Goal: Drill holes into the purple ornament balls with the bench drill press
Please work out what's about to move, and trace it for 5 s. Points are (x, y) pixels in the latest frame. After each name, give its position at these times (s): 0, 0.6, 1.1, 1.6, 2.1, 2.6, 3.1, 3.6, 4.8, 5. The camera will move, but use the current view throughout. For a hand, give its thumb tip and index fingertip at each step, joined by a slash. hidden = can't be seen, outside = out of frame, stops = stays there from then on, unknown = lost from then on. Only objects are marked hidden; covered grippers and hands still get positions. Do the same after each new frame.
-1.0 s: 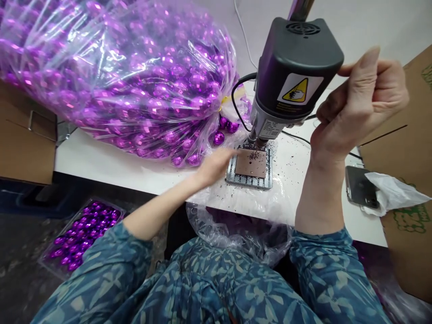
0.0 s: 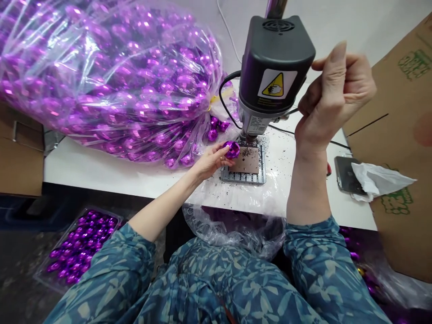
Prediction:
drill press feed lever: (294, 111) (294, 112) (293, 114) (289, 121) (289, 125) (295, 108) stops
purple ornament ball: (232, 150) (240, 153) (245, 156) (245, 156) (246, 155) (243, 158) (232, 166) (228, 174) hidden hidden
left hand: (230, 145)/(232, 145) (243, 153)/(239, 147) (249, 162)/(244, 150) (249, 162)/(243, 150) (250, 162)/(243, 150) (249, 164)/(238, 152) (239, 175)/(229, 160) (237, 185)/(223, 170) (226, 229)/(230, 228) (227, 239)/(230, 229)
right hand: (359, 43)/(312, 74) (367, 47)/(313, 75) (351, 59)/(310, 83) (329, 106)/(303, 120) (321, 121)/(297, 125) (345, 32)/(312, 62) (337, 32)/(315, 63) (336, 36)/(315, 65) (346, 32)/(314, 62) (345, 31)/(313, 63)

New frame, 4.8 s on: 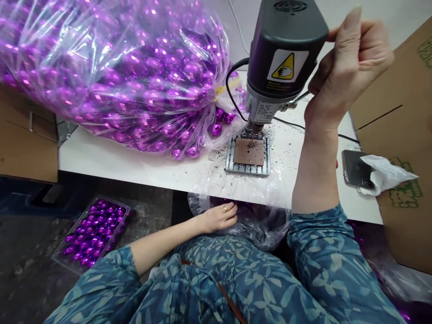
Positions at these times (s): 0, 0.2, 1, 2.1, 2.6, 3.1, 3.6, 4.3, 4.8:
drill press feed lever: (304, 95) (303, 96) (304, 95) (305, 96) (306, 95) (306, 96) (301, 103) (298, 110) (296, 115)
purple ornament ball: (216, 130) (216, 130) (216, 129) (240, 144) (247, 145) (250, 148) stops
left hand: (231, 219)/(234, 219) (231, 229)/(234, 220) (220, 142)/(228, 138) (245, 143)/(237, 141) (250, 152)/(245, 141) (257, 155)/(249, 142) stops
right hand: (364, 7)/(327, 44) (362, 6)/(327, 45) outside/(327, 45) (362, 10)/(325, 45) (364, 12)/(324, 46) (364, 14)/(321, 47) (354, 57)/(318, 75) (332, 108)/(307, 113) (315, 131)/(298, 128)

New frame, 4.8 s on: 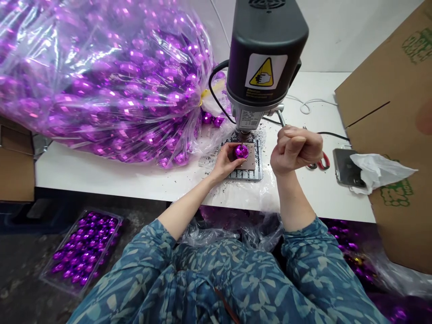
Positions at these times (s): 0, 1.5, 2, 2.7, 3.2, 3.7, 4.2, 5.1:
drill press feed lever: (281, 121) (288, 98) (288, 100) (288, 102) (287, 104) (288, 104) (288, 103) (284, 114)
purple ornament ball: (217, 121) hidden (216, 138) (223, 153) (229, 153) (234, 149) (241, 151) (242, 152)
right hand: (301, 139)/(285, 133) (350, 2)/(309, 50) (343, 10)/(310, 51) (343, 14)/(309, 54) (343, 18)/(306, 55) (341, 21)/(304, 55) (344, 21)/(304, 53) (321, 103)/(295, 113)

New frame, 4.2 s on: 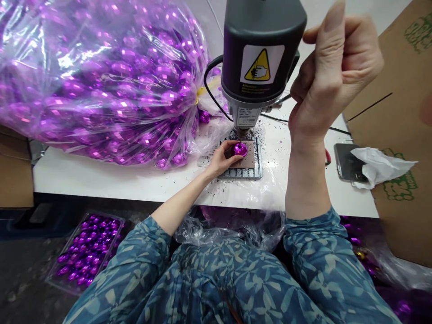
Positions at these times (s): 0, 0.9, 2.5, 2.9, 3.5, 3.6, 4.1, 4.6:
drill press feed lever: (286, 98) (282, 110) (284, 97) (285, 97) (285, 100) (286, 100) (288, 100) (285, 103)
purple ornament ball: (240, 149) (241, 150) (231, 214) hidden hidden hidden hidden hidden
purple ornament ball: hidden hidden hidden hidden (226, 151) (229, 150) (238, 148) (240, 150)
left hand: (245, 157)/(238, 145) (245, 157)/(239, 144) (220, 164)/(226, 160) (213, 118)/(216, 117) (222, 143)/(223, 140) (226, 143)/(225, 141) (241, 151)/(233, 140) (246, 157)/(238, 145)
right hand: (345, 3)/(301, 43) (320, 96)/(294, 108) (345, 20)/(305, 58) (344, 21)/(303, 61) (346, 21)/(300, 62) (349, 23)/(301, 63) (366, 27)/(302, 64) (337, 55)/(300, 81)

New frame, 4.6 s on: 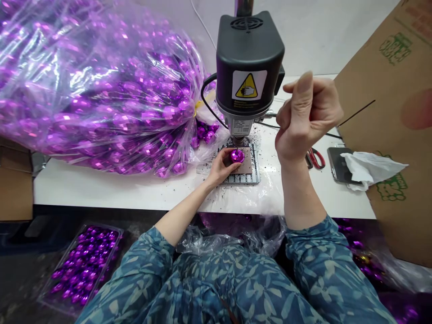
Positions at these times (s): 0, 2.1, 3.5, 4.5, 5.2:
purple ornament ball: (237, 157) (227, 239) hidden hidden hidden
purple ornament ball: hidden hidden (208, 129) (225, 159) (231, 153)
left hand: (243, 163)/(235, 151) (232, 230)/(238, 219) (209, 131)/(205, 122) (221, 156)/(221, 154) (236, 160)/(227, 146)
right hand: (310, 78)/(285, 95) (311, 39)/(288, 71) (312, 42)/(288, 72) (317, 43)/(287, 74) (313, 51)/(285, 75)

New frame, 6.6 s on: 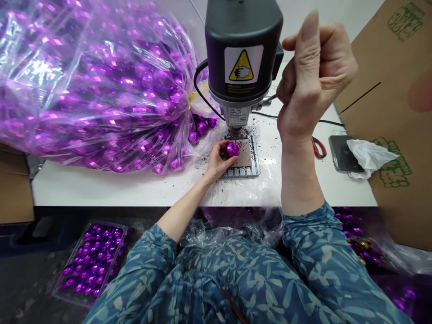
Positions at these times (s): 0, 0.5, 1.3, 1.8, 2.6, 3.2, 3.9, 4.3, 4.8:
drill press feed lever: (273, 98) (270, 101) (270, 109) (272, 94) (272, 89) (272, 91) (273, 94) (272, 95) (269, 102)
purple ornament ball: (202, 128) (202, 128) (202, 128) (202, 128) (202, 123) (214, 142) (234, 146) stops
left hand: (240, 156)/(229, 141) (243, 158)/(233, 143) (243, 158)/(233, 143) (243, 156)/(231, 142) (203, 133)/(210, 129) (207, 138)/(209, 134) (236, 153)/(225, 139) (240, 157)/(235, 141) (242, 156)/(234, 142)
right hand: (338, 15)/(281, 59) (323, 41)/(283, 73) (294, 122)/(278, 117) outside/(292, 42) outside/(288, 38) outside/(286, 39) (316, 4)/(285, 45) (318, 8)/(283, 46) (311, 62)/(282, 84)

